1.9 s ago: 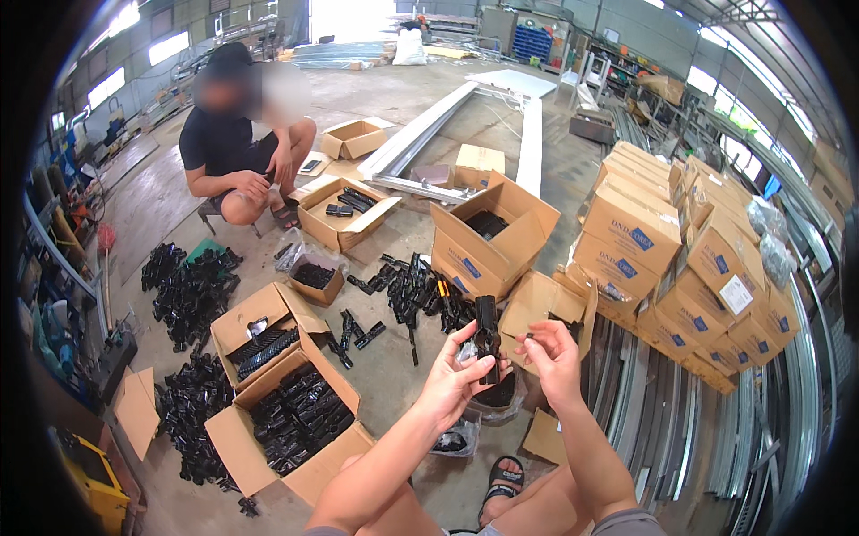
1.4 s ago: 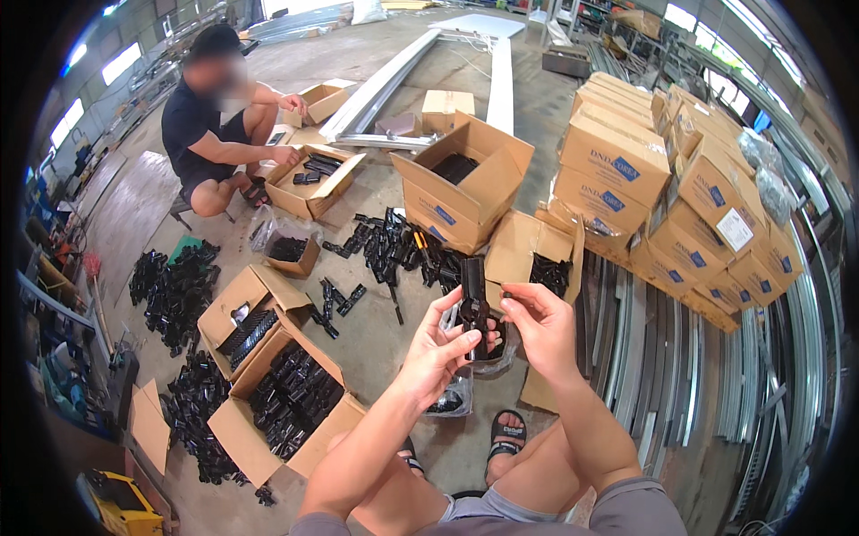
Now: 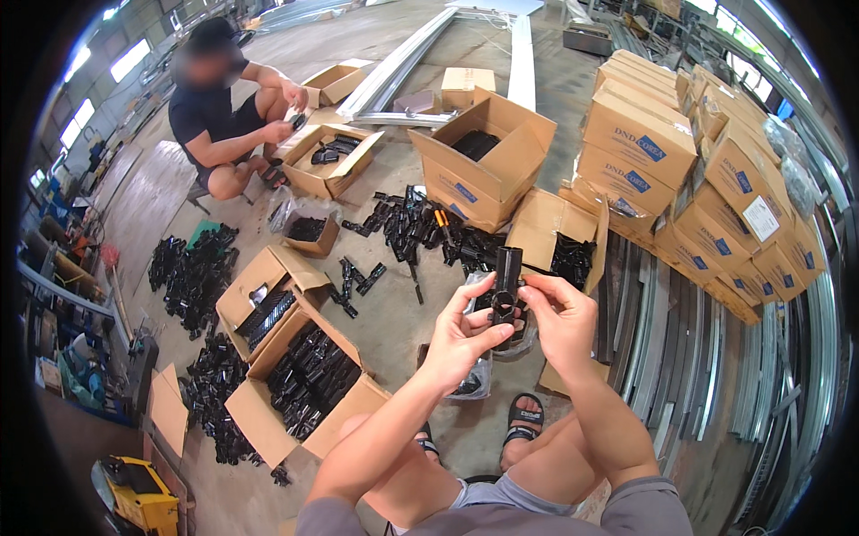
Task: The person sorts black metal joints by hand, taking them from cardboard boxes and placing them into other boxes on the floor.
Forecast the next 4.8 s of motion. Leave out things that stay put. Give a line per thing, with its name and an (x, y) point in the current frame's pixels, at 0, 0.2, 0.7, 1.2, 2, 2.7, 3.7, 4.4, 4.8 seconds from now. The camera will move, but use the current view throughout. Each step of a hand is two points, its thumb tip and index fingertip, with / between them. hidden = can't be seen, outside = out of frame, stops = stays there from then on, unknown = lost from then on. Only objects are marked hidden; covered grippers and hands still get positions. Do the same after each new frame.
black metal pipe joint: (506, 287) (507, 287) (507, 290) (509, 287) (508, 285) (512, 287) (281, 410) hidden hidden
left hand: (509, 329)/(492, 276) (509, 329)/(493, 277) (509, 331)/(496, 278) (511, 330)/(496, 276) (511, 328)/(495, 275) (514, 328)/(503, 273) (282, 422)/(274, 402) (280, 351)/(272, 340) (395, 290)/(377, 284)
right hand: (525, 288)/(527, 277) (525, 289)/(527, 282) (533, 281)/(530, 288) (529, 283)/(530, 281) (531, 282)/(532, 281) (535, 266)/(527, 284) (557, 350)/(551, 369) (519, 362)/(513, 374) (534, 366)/(529, 363)

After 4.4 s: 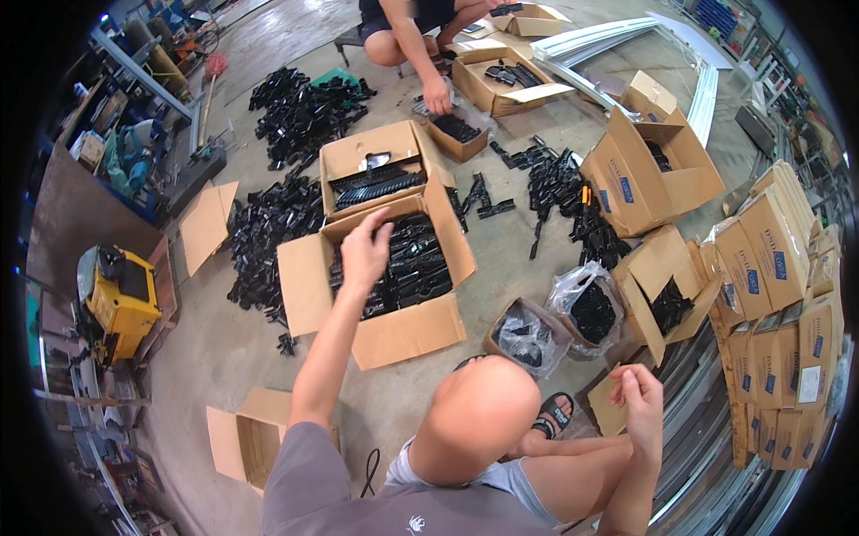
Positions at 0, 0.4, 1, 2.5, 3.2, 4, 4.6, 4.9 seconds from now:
black metal pipe joint: (497, 208) (497, 208) (496, 213) (617, 262) (660, 304) (657, 342) (659, 339) (653, 331)
left hand: (390, 226)/(386, 210) (518, 233)/(502, 217) (503, 234)/(500, 224) (623, 271)/(617, 249) (649, 314)/(654, 288) (653, 361)/(654, 331) (641, 378)/(652, 330) (630, 364)/(645, 317)
right hand: (627, 370)/(614, 378) (627, 380)/(622, 375) (634, 379)/(629, 363) (650, 341)/(643, 321) (690, 304)/(680, 299) (680, 330)/(673, 322) stops

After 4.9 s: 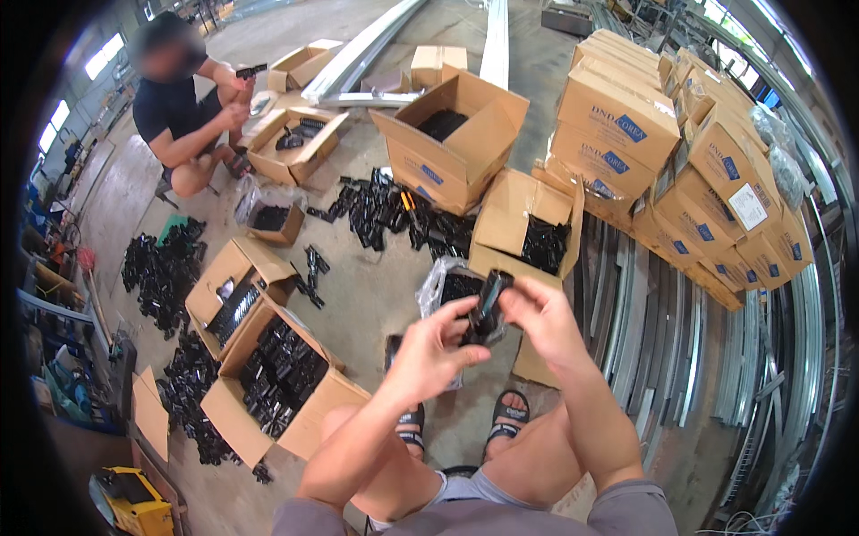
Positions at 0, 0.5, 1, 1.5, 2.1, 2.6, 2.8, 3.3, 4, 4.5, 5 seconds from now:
black metal pipe joint: (486, 308) (429, 261) (448, 267) (452, 269) (457, 269) (447, 268) (461, 277) (476, 297) (471, 315) (472, 313) (470, 301)
left hand: (481, 353)/(472, 300) (428, 301)/(412, 254) (446, 299)/(433, 255) (448, 305)/(439, 259) (452, 303)/(442, 258) (442, 299)/(432, 258) (447, 312)/(444, 272) (453, 333)/(456, 289) (453, 342)/(462, 294) (455, 343)/(465, 298) (461, 337)/(459, 284)
right hand: (507, 290)/(497, 284) (484, 313)/(485, 310) (473, 314)/(476, 310) (478, 315)/(483, 304) (479, 313)/(484, 303) (465, 286)/(468, 284) (495, 258)/(489, 247) (513, 277)/(515, 267) (486, 314)/(482, 307) (501, 295)/(495, 287) (498, 279)/(490, 264)

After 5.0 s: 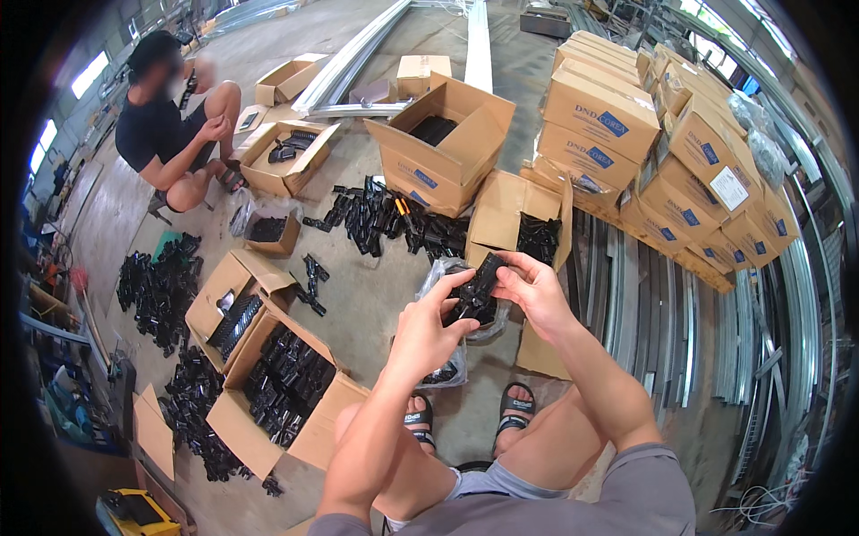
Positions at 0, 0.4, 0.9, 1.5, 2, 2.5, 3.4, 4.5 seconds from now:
black metal pipe joint: (476, 291) (480, 288) (487, 293) (487, 294) (463, 258) (449, 251) (453, 237) (492, 281)
left hand: (470, 326)/(466, 275) (473, 327)/(469, 274) (482, 336)/(478, 278) (485, 336)/(482, 278) (472, 289)/(450, 242) (460, 280)/(433, 240) (465, 269)/(435, 230) (498, 324)/(478, 265)
right hand: (502, 268)/(492, 256) (504, 266)/(496, 255) (510, 268)/(500, 252) (507, 269)/(500, 256) (478, 297)/(475, 302) (432, 368)/(431, 368) (445, 360)/(444, 357) (515, 276)/(514, 265)

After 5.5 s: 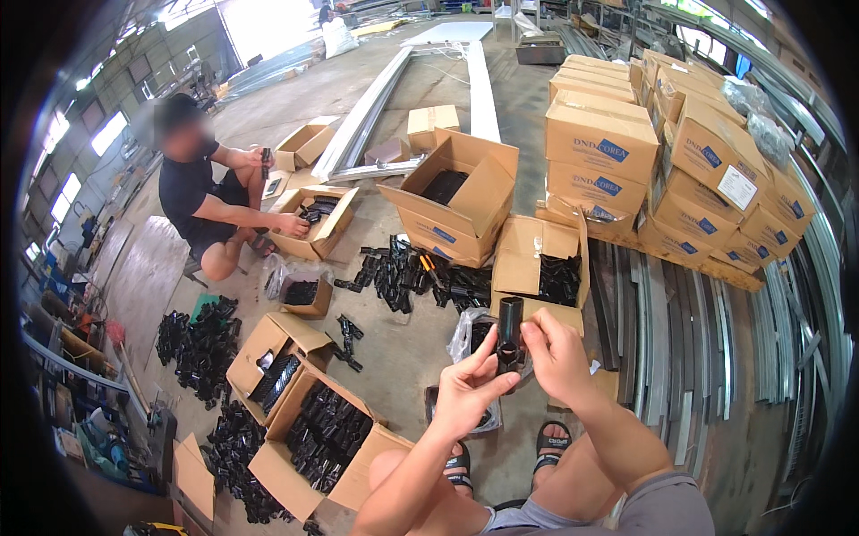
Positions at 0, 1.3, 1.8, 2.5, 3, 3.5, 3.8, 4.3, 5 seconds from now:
black metal pipe joint: (509, 340) (513, 338) (513, 340) (500, 335) (459, 337) (501, 357) (498, 355) (499, 359) (443, 332)
left hand: (515, 377)/(497, 325) (519, 383)/(502, 327) (516, 385)/(501, 331) (478, 345)/(448, 316) (479, 349)/(472, 323) (511, 386)/(493, 349) (505, 383)/(490, 350) (501, 391)/(489, 356) (442, 362)/(434, 317)
right hand: (523, 325)/(529, 334) (529, 337)/(532, 337) (533, 323)/(525, 347) (516, 336)/(519, 329) (484, 373)/(498, 331) (510, 351)/(504, 329) (509, 350)/(502, 326) (507, 352)/(502, 328) (512, 353)/(514, 350)

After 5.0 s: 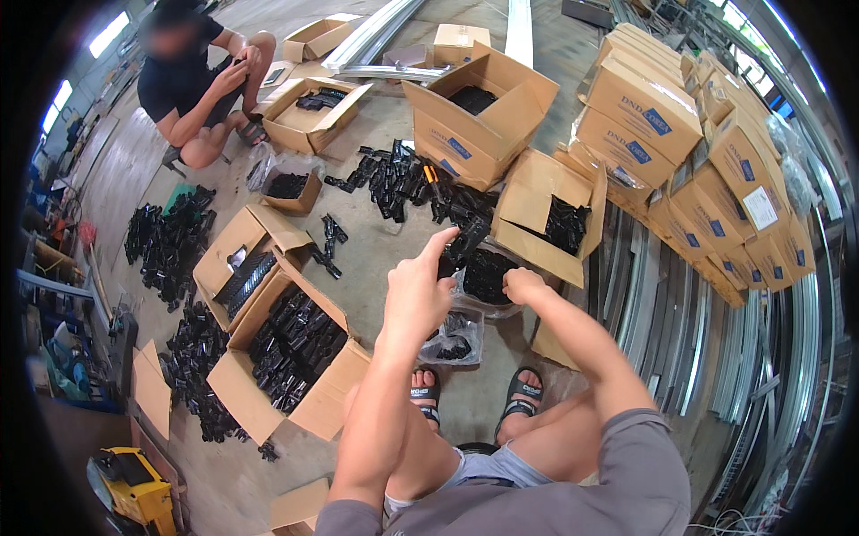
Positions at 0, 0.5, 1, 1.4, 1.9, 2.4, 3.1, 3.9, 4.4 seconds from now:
black metal pipe joint: (460, 249) (469, 250) (472, 256) (462, 254) (466, 247) (461, 244) (499, 288) (504, 274) (513, 273)
left hand: (452, 284)/(455, 230) (455, 283)/(459, 232) (460, 285)/(466, 239) (448, 287)/(451, 237) (454, 283)/(453, 233) (447, 281)/(447, 229) (476, 307)/(493, 259) (489, 306)/(496, 258) (502, 309)/(509, 259)
right hand: (504, 289)/(506, 286) (482, 301)/(487, 295) (497, 267)/(499, 263) (507, 283)/(505, 279) (477, 271)/(479, 265) (483, 251)/(485, 239) (511, 289)/(512, 279) (535, 252)/(523, 240) (545, 254)/(534, 237)

